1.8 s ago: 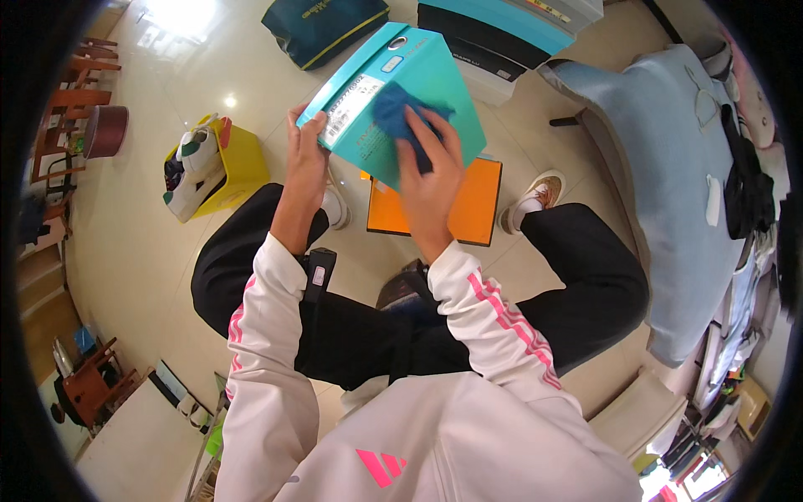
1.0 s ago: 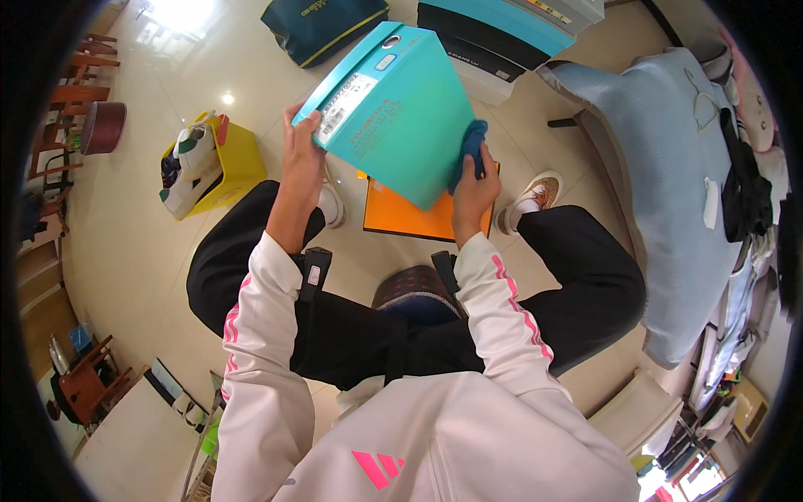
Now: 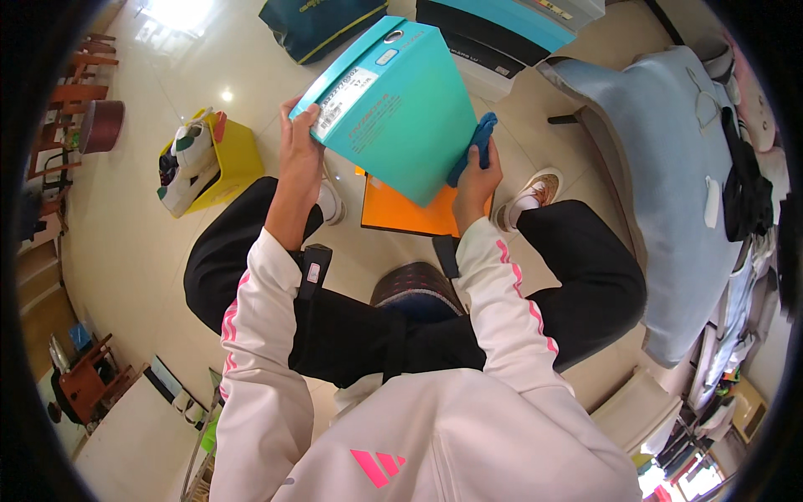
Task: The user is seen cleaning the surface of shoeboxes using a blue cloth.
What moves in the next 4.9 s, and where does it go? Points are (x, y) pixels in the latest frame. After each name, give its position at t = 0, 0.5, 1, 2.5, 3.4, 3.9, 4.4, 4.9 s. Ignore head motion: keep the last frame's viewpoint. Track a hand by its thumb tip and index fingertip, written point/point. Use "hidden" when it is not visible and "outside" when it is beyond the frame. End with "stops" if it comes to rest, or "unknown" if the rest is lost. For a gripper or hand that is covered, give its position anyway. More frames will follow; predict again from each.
turquoise shoebox: (391, 107) (388, 105) (388, 105) (295, 93) (296, 92) (301, 75) (369, 81) (434, 63)
blue cloth: (481, 141) (407, 159) (373, 163) (404, 158) (418, 162) (416, 159) (438, 164) (429, 148)
left hand: (308, 104)/(310, 96) (304, 105)/(308, 98) (303, 107)/(307, 101) (257, 106)/(180, 108) (261, 102)/(179, 104) (258, 72)/(158, 76) (349, 26)/(213, 11) (442, 2)/outside
right hand: (471, 147)/(485, 135) (397, 183)/(413, 157) (378, 193)/(375, 162) (414, 179)/(418, 157) (426, 184)/(424, 162) (424, 181)/(421, 161) (425, 177)/(426, 161) (435, 159)/(439, 144)

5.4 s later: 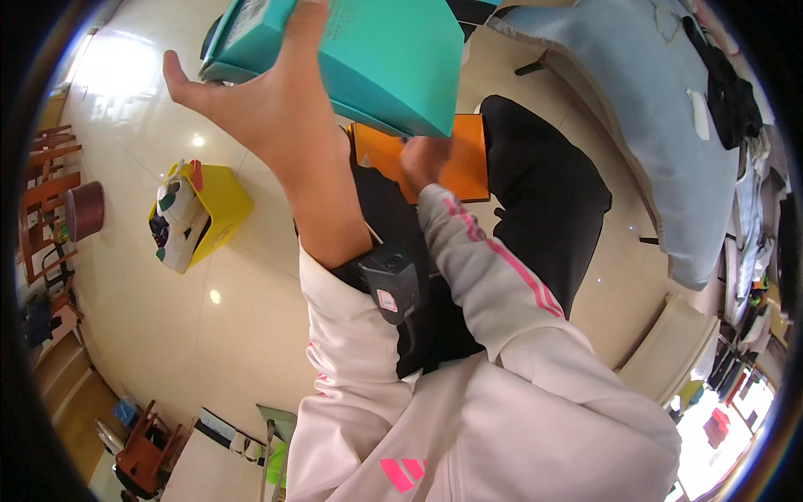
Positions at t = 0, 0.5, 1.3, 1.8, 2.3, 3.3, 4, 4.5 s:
turquoise shoebox: (351, 56) (317, 58) (471, 188) (462, 206) (416, 145) (415, 155) (412, 158) (410, 161)
blue cloth: (387, 158) (365, 186) (454, 171) (515, 164) (512, 173) (502, 193) (532, 154) (442, 127)
left hand: (321, 2)/(175, 60) (282, 31)/(144, 75) (431, 272)/(469, 299) (402, 294)/(451, 331) (318, 170)/(317, 137) (329, 172)/(347, 173) (322, 169)/(340, 171) (337, 175)/(327, 155)
right hand: (417, 133)/(417, 121) (383, 182)/(374, 178) (516, 120)/(491, 133) (506, 124)/(483, 136) (518, 143)/(513, 133) (491, 153)/(482, 153) (532, 126)/(543, 125) (451, 149)/(440, 122)

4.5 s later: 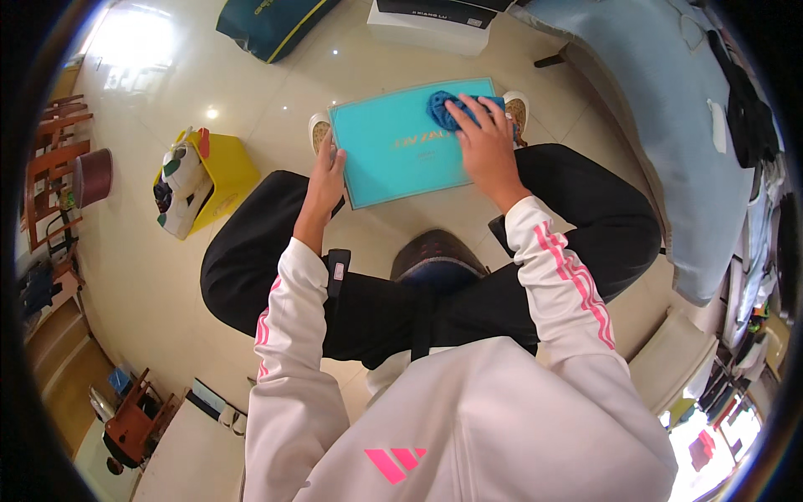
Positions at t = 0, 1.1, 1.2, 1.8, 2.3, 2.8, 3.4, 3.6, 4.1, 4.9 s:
blue cloth: (452, 109) (452, 113) (462, 114) (393, 160) (467, 147) (389, 168) (471, 152) (469, 153) (394, 158) (459, 124)
left hand: (343, 151)/(335, 131) (336, 142)/(330, 118) (336, 140)/(332, 118) (337, 129)/(332, 121) stops
right hand: (460, 132)/(450, 104) (457, 139)/(434, 117) (465, 138)/(449, 112) (388, 198)/(364, 184) (453, 177)/(435, 151) (381, 211)/(362, 200) (484, 174)/(452, 164) (483, 171)/(453, 162) (395, 192)/(366, 186) (452, 153)/(426, 130)

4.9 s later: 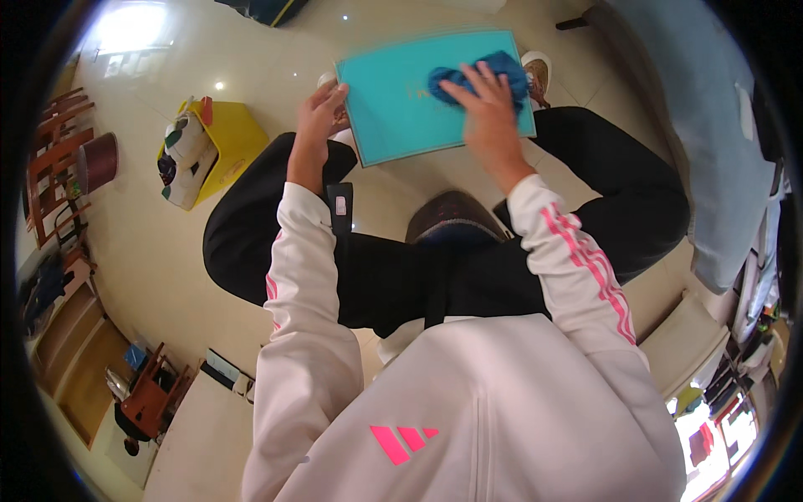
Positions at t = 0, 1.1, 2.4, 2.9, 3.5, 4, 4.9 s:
turquoise shoebox: (434, 97) (436, 95) (443, 113) stops
blue cloth: (477, 79) (487, 63) outside outside outside outside outside
left hand: (345, 82)/(342, 78) (340, 85)/(349, 65) outside unknown
right hand: (470, 109)/(441, 85) (511, 78)/(485, 68) unknown

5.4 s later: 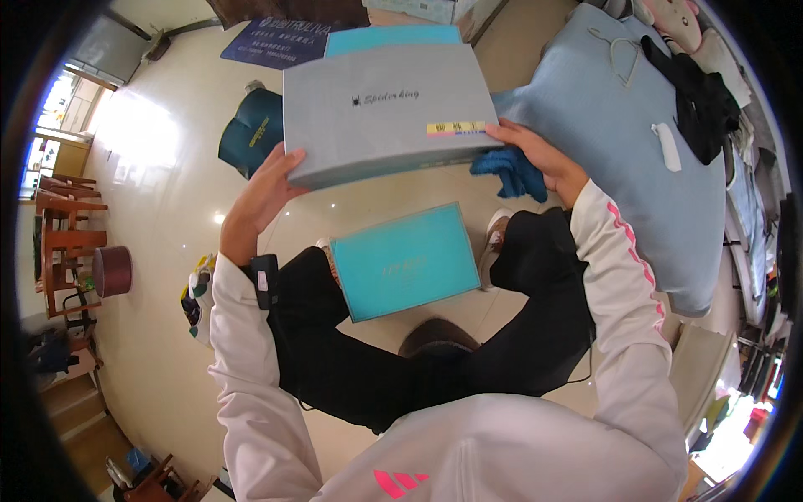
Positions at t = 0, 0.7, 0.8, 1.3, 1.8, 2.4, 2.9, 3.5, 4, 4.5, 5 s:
blue cloth: (511, 169) (510, 262) (521, 253) (436, 194) (446, 181) (329, 216) (442, 170) (413, 199) (367, 220) (379, 261) (360, 257)
gray Spider King shoebox: (389, 110) (405, 226) (408, 224) (404, 229) (399, 232) (409, 229) stops
left hand: (294, 140)/(305, 132) (350, 281)/(337, 252) (356, 284)/(337, 248) (354, 267)/(321, 219) (358, 271)/(322, 221) (352, 275)/(328, 228) (356, 268)/(333, 231) (349, 267)/(328, 231) (325, 243)/(317, 219) (317, 211)/(326, 204) (317, 211)/(322, 202)
right hand: (488, 121)/(474, 126) (493, 233)/(494, 214) (508, 229)/(509, 207) (455, 234)/(443, 194) (452, 208)/(455, 167) (328, 257)/(310, 219) (439, 200)/(428, 164) (420, 228)/(400, 196) (362, 253)/(347, 221) (390, 286)/(366, 277) (361, 293)/(343, 271)

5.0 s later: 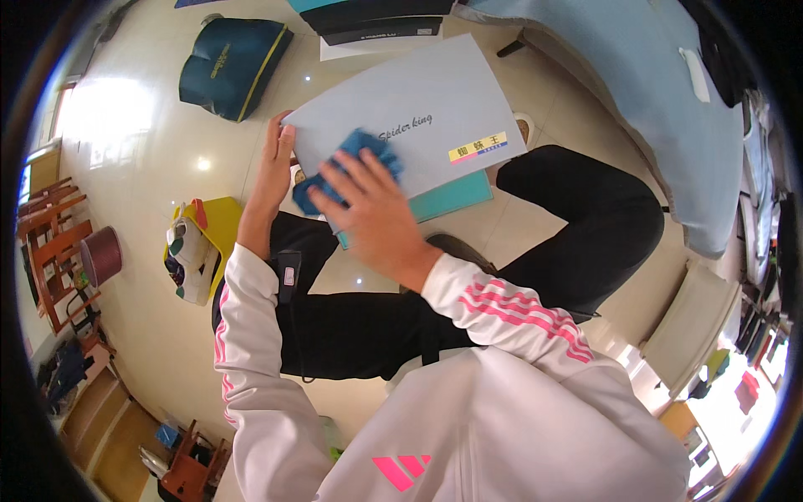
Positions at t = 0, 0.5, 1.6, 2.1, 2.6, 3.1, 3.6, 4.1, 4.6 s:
blue cloth: (345, 169) (479, 131) (449, 82) (452, 166) (466, 124) (435, 135) (473, 127) (492, 103) (575, 60)
gray Spider King shoebox: (401, 129) (394, 129) (382, 148) (378, 147) (358, 157) (340, 190) (377, 202) (387, 178) (443, 136)
left hand: (289, 123)/(295, 114) (286, 121)/(293, 111) (384, 222)/(384, 133) (369, 217)/(380, 138) (361, 227)/(371, 171) (372, 263)/(385, 224) (379, 261)/(387, 240) (378, 224)/(347, 222) (400, 226)/(345, 158)
right hand: (350, 213)/(325, 190) (488, 166)/(462, 135) (458, 93)/(447, 75) (455, 194)/(458, 165) (473, 144)/(471, 124) (456, 147)/(446, 128) (467, 154)/(469, 132) (485, 113)/(484, 100) (584, 71)/(567, 62)

